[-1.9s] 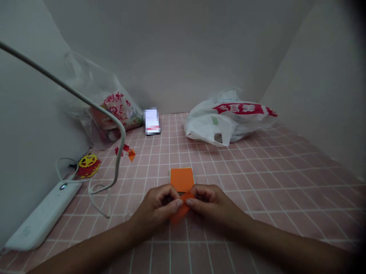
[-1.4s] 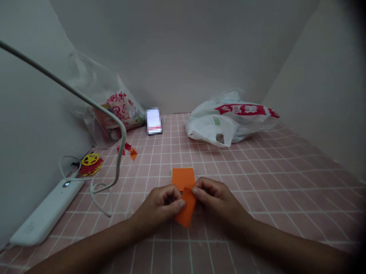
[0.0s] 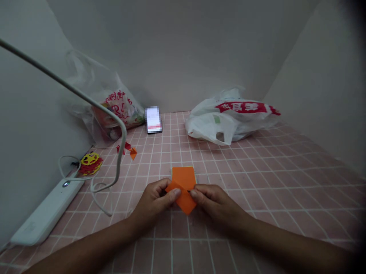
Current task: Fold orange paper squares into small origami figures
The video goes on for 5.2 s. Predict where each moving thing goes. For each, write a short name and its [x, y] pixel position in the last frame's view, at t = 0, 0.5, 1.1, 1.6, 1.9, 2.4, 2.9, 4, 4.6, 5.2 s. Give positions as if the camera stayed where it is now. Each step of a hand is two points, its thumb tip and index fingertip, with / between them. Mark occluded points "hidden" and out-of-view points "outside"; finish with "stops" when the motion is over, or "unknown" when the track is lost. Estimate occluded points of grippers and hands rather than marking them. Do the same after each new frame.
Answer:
folded orange paper: [183, 198] [183, 200] [184, 196] [181, 195] [184, 204] [184, 207] [186, 203] [185, 197] [183, 209] [182, 209]
left hand: [181, 191]/[179, 197] [180, 187]/[173, 199] [178, 183]/[170, 197] [177, 182]/[171, 189] [184, 192]/[177, 196] [184, 191]/[180, 201] [184, 193]/[178, 200] [185, 195]/[178, 198] [185, 198]/[180, 205] [183, 198]/[183, 202]
right hand: [188, 192]/[197, 208] [187, 194]/[197, 207] [189, 189]/[199, 201] [187, 196]/[198, 209] [186, 199]/[192, 208] [185, 203]/[193, 212] [186, 197]/[193, 203] [190, 192]/[196, 197] [192, 197]/[189, 197] [197, 199]/[190, 205]

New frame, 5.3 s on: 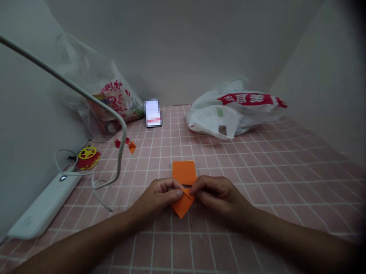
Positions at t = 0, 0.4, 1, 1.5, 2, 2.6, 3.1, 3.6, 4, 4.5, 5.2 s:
folded orange paper: [183, 203] [181, 202] [182, 201] [181, 202] [182, 200] [184, 203] [185, 201] [186, 201] stops
right hand: [198, 192]/[192, 199] [196, 192]/[192, 199] [200, 195]/[195, 201] [202, 196]/[195, 203] [200, 194]/[194, 199] [196, 191]/[191, 190] [192, 190]/[195, 190] [192, 189]/[196, 189] [192, 190]/[195, 188] [193, 191]/[197, 190] [194, 192]/[194, 192]

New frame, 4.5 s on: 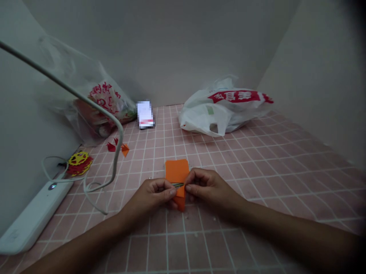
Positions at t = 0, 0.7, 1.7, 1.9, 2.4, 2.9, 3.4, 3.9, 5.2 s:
folded orange paper: [180, 197] [178, 198] [179, 199] [178, 201] [175, 207] [177, 205] [180, 202] [178, 197] [174, 199]
right hand: [185, 190]/[189, 189] [186, 191]/[186, 192] [187, 192]/[186, 194] [184, 191]/[185, 193] [181, 190]/[182, 197] [182, 190]/[186, 195] [183, 185]/[187, 191] [184, 183]/[189, 189] [185, 193]/[177, 193]

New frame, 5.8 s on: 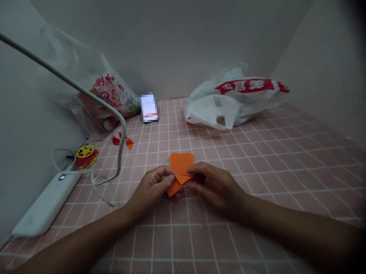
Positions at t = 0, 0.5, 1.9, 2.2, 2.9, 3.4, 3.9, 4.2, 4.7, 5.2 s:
folded orange paper: [178, 183] [177, 190] [179, 190] [179, 191] [178, 192] [180, 189] [186, 191] [187, 194] [189, 196] [190, 198]
left hand: [179, 176]/[178, 180] [181, 178]/[179, 184] [178, 179]/[176, 183] [178, 180]/[176, 184] [180, 179]/[183, 189] [179, 178]/[180, 186] [183, 179]/[180, 185] [183, 181]/[183, 186] [184, 183]/[180, 188] [185, 185]/[181, 189]
right hand: [191, 184]/[186, 181] [193, 184]/[184, 193] [187, 174]/[192, 187] [187, 179]/[191, 187] [190, 180]/[192, 188] [187, 181]/[188, 183] [190, 186]/[193, 192] [192, 188]/[195, 195] [191, 190]/[195, 196] [190, 186]/[192, 194]

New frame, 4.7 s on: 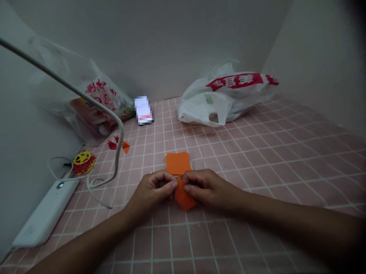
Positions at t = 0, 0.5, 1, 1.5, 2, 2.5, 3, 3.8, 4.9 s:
folded orange paper: [184, 196] [186, 197] [186, 199] [186, 202] [187, 200] [184, 188] [183, 189] [180, 195] [180, 197]
left hand: [179, 183]/[175, 188] [181, 185]/[177, 189] [180, 186]/[175, 190] [179, 181]/[176, 192] [185, 193]/[176, 200] [173, 182]/[174, 179] [180, 188]/[176, 188] [176, 185]/[175, 182] [178, 189]/[176, 185]
right hand: [186, 189]/[190, 195] [185, 185]/[187, 193] [182, 189]/[187, 196] [183, 194]/[189, 199] [181, 188]/[187, 193] [184, 172]/[189, 184] [183, 184]/[183, 184] [187, 184]/[179, 189] [185, 187]/[186, 184]

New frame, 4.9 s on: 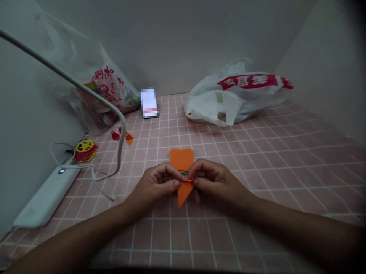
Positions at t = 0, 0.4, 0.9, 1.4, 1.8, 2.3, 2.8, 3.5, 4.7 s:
folded orange paper: [184, 191] [182, 193] [182, 186] [182, 184] [180, 185] [180, 183] [180, 182] [178, 184] [178, 186]
left hand: [183, 183]/[180, 180] [185, 184]/[181, 181] [182, 178]/[177, 175] [183, 175]/[179, 181] [182, 173]/[177, 180] [181, 173]/[176, 180] [182, 174]/[176, 180] [181, 174]/[174, 179] [180, 179]/[175, 182]
right hand: [190, 182]/[191, 179] [187, 186]/[189, 183] [193, 181]/[190, 184] [197, 179]/[191, 185] [196, 180]/[189, 187] [186, 176]/[190, 184] [187, 176]/[192, 183] [192, 181]/[184, 181] [190, 191]/[186, 192]

